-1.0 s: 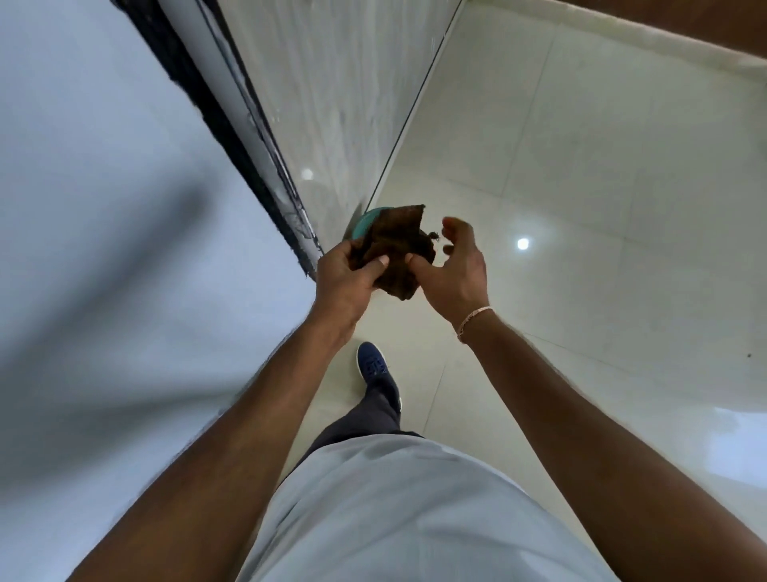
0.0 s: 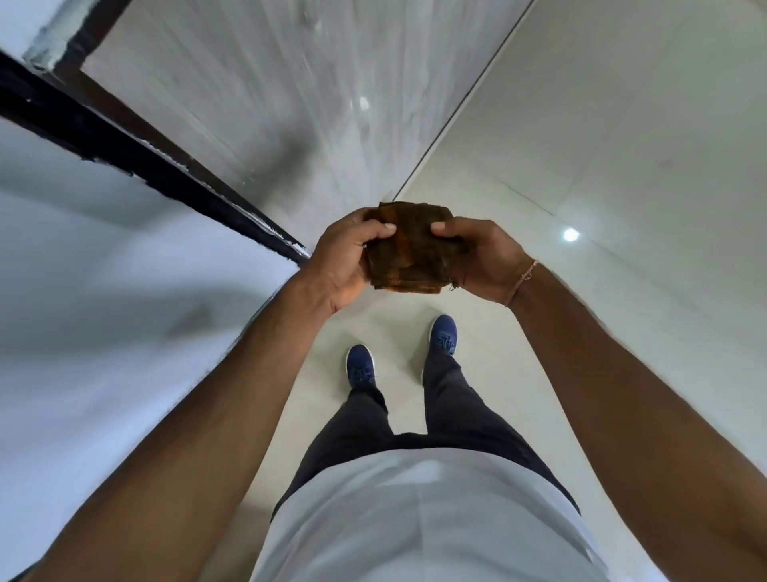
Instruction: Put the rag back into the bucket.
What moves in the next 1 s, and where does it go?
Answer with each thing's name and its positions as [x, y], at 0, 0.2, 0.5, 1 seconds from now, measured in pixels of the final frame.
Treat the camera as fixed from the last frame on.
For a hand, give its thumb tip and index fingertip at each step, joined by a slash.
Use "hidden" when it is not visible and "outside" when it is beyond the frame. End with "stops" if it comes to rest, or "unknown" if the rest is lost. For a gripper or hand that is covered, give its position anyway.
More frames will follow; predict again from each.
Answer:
dark brown rag: [411, 247] [420, 242] [417, 243] [392, 249]
left hand: [390, 236]/[401, 219] [398, 232]/[401, 220] [392, 244]/[384, 237] [388, 266]/[377, 255]
right hand: [434, 232]/[408, 229] [438, 231]/[445, 224] [425, 236]/[432, 228] [402, 254]/[401, 246]

